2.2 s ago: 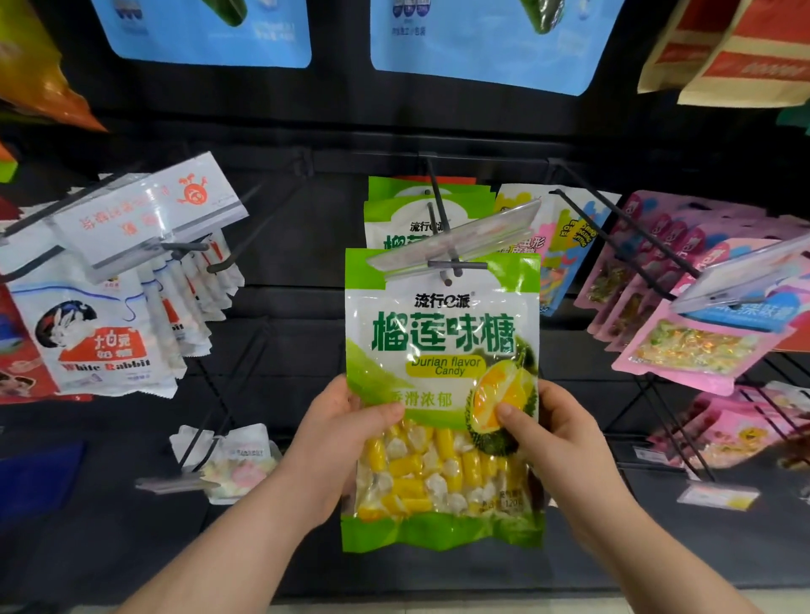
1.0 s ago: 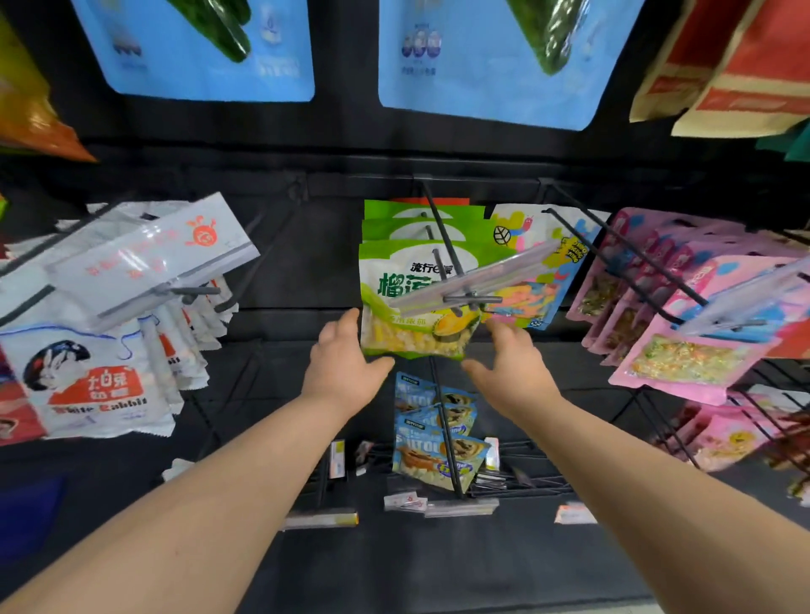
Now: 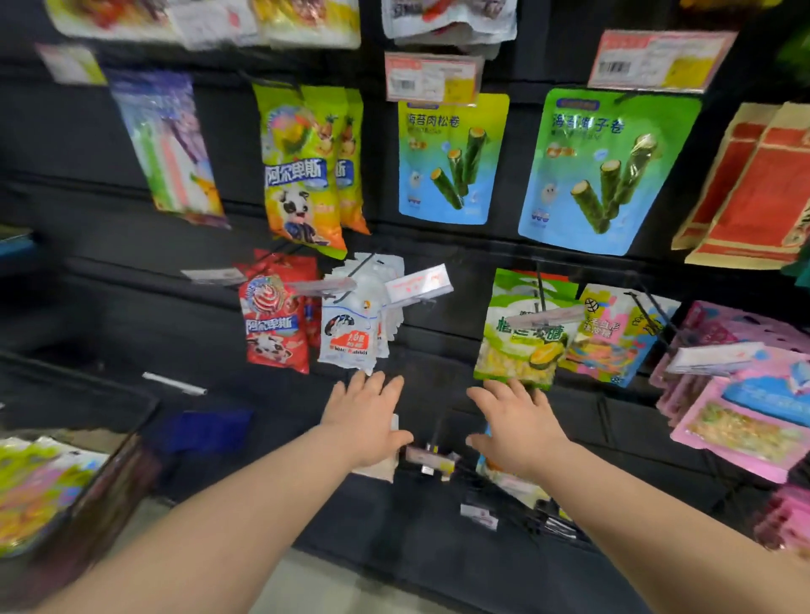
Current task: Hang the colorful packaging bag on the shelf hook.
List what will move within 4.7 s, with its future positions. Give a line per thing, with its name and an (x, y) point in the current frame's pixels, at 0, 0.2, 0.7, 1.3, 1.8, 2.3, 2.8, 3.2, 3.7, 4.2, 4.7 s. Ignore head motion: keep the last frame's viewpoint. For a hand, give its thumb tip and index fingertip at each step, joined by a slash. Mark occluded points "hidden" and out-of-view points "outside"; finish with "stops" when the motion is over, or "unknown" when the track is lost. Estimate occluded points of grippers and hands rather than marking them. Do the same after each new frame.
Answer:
left hand: (413, 426)/(400, 367) (353, 433)/(340, 373) (21, 490)/(21, 423) outside outside outside outside outside outside stops
right hand: (466, 432)/(467, 382) (412, 440)/(413, 386) (114, 466)/(137, 410) outside (7, 445)/(28, 430) (22, 440)/(39, 419) (13, 469)/(47, 454) (14, 502)/(53, 483) (30, 511)/(70, 501) (35, 503)/(68, 513) (49, 504)/(65, 498)

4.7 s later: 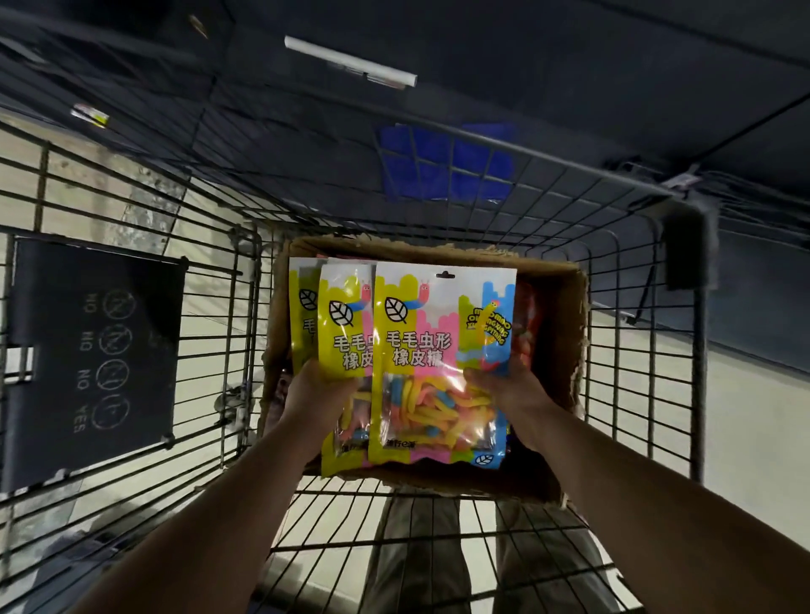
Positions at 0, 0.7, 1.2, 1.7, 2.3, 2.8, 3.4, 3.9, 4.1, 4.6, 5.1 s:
colorful gummy worm bag: (443, 365) (504, 376) (752, 443) hidden hidden hidden hidden hidden hidden hidden hidden
colorful gummy worm bag: (351, 365) (351, 366) (484, 355) outside hidden hidden hidden hidden hidden hidden outside
left hand: (366, 373)/(361, 367) (342, 363)/(346, 356) (473, 342)/(485, 340) outside unknown
right hand: (464, 374)/(474, 359) (534, 370)/(542, 359) (798, 431)/(782, 406) outside unknown

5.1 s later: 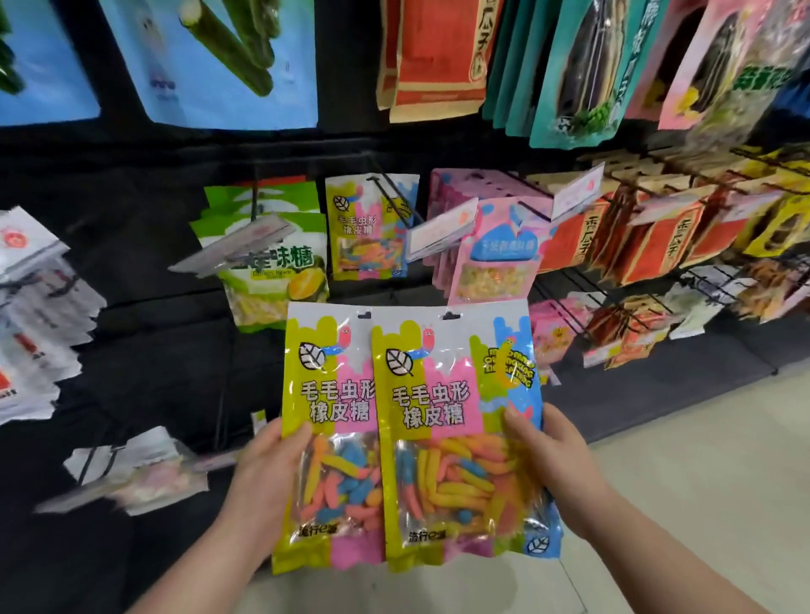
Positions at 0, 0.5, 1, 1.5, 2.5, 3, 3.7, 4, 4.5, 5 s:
colorful gummy worm bag: (463, 433) (455, 363) (452, 341) (449, 338) (438, 318) (420, 285) (383, 245) stops
colorful gummy worm bag: (332, 437) (349, 407) (358, 402) (354, 399) (352, 398) (338, 402) (418, 375) (445, 355) (447, 347) (435, 328)
left hand: (312, 416)/(326, 417) (325, 405)/(344, 409) (337, 404)/(348, 400) (328, 402)/(341, 397) (314, 407)/(326, 400) (294, 416)/(308, 406) (377, 389)/(385, 388) (402, 369)/(416, 369) (399, 351)/(410, 347) (393, 330)/(403, 327)
right hand: (499, 406)/(496, 407) (488, 354)/(479, 353) (481, 331)/(469, 329) (481, 329)/(468, 324) (463, 301)/(457, 299) (441, 277)/(440, 276) (459, 375)/(456, 378) (492, 363)/(486, 355) (489, 342)/(486, 336) (473, 321)/(471, 316)

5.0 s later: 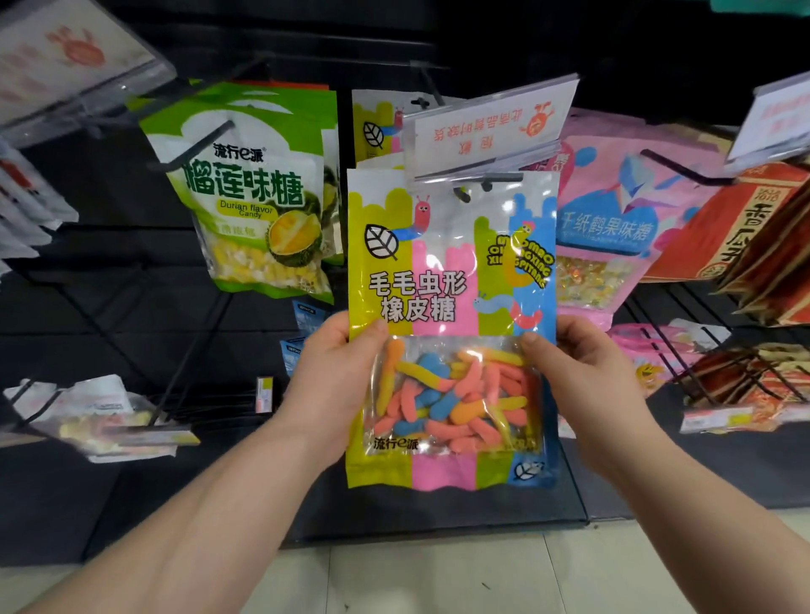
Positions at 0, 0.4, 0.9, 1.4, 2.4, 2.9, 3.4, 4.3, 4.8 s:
colorful gummy worm bag: (452, 329) (435, 268) (427, 241) (427, 242) (427, 242) hidden hidden hidden hidden
left hand: (386, 317)/(400, 316) (380, 257)/(390, 261) (374, 254)/(378, 253) (389, 302)/(347, 238) outside unknown
right hand: (520, 330)/(519, 321) (491, 267)/(490, 263) (476, 264)/(478, 275) (456, 309)/(462, 260) outside unknown

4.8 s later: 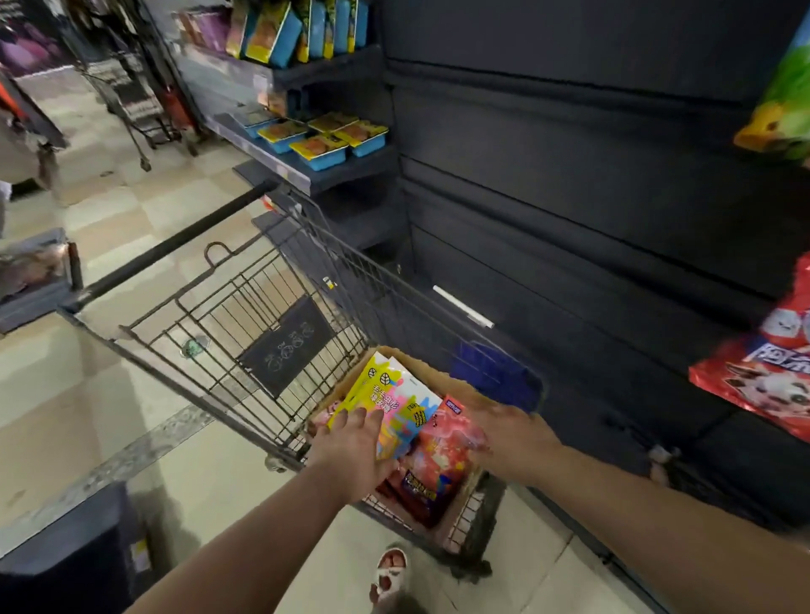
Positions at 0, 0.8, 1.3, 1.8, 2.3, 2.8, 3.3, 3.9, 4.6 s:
colorful gummy worm bag: (396, 409) (396, 409) (390, 421) (337, 386) (331, 390) (332, 387) (366, 374) (445, 370) outside
colorful gummy worm bag: (364, 384) (364, 384) (364, 384) (388, 422) (386, 425) (390, 424) (433, 409) (528, 431) outside
left hand: (397, 452)/(378, 399) (368, 410)/(360, 386) (377, 407)/(361, 400) (330, 380)/(324, 381) (323, 379)/(316, 382) (323, 379)/(320, 379) (361, 361)/(357, 362) (426, 351)/(429, 346) outside
right hand: (460, 447)/(454, 412) (406, 425)/(421, 409) (405, 433)/(414, 423) (393, 423)/(402, 418) (379, 416)/(400, 421) (390, 408)/(394, 409) (437, 393)/(439, 390) (541, 419)/(543, 422) outside

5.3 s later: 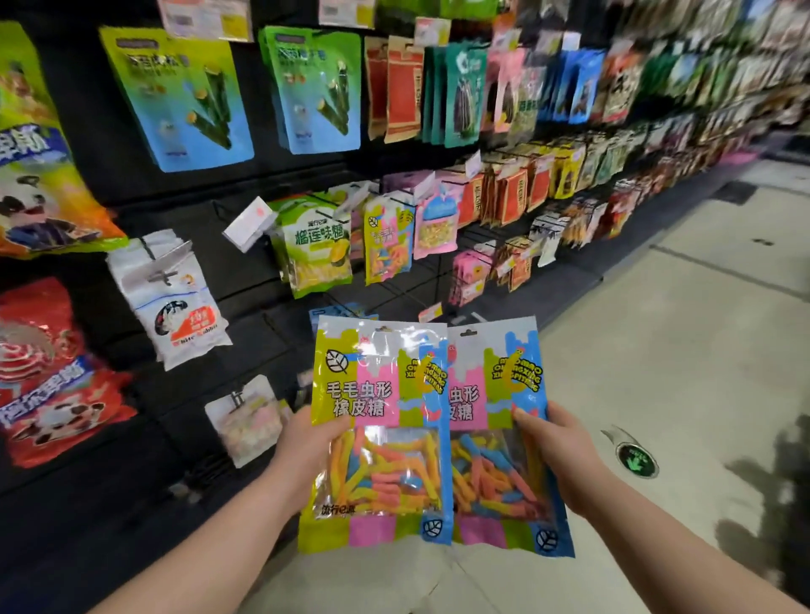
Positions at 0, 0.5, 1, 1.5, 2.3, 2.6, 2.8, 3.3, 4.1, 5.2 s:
colorful gummy worm bag: (377, 433) (430, 348) (505, 319) (493, 315) (426, 286) (414, 284) (414, 278) (408, 271) (410, 275) (433, 251)
colorful gummy worm bag: (501, 434) (533, 332) (609, 293) (576, 282) (477, 250) (456, 247) (452, 240) (440, 241) (405, 228) (391, 204)
left hand: (351, 419)/(358, 406) (408, 332)/(412, 325) (480, 312)/(487, 304) (470, 311)/(474, 302) (409, 285)/(407, 282) (401, 285)/(399, 281) (407, 278)/(397, 278) (401, 272)/(390, 271) (402, 279)/(395, 276) (419, 258)/(417, 253)
right hand: (510, 407)/(505, 405) (542, 330)/(538, 330) (597, 291)/(586, 291) (564, 277)/(556, 278) (476, 251)/(469, 252) (459, 247)/(450, 244) (457, 241)/(445, 239) (440, 237)/(431, 236) (407, 233)/(404, 235) (450, 245)/(447, 241)

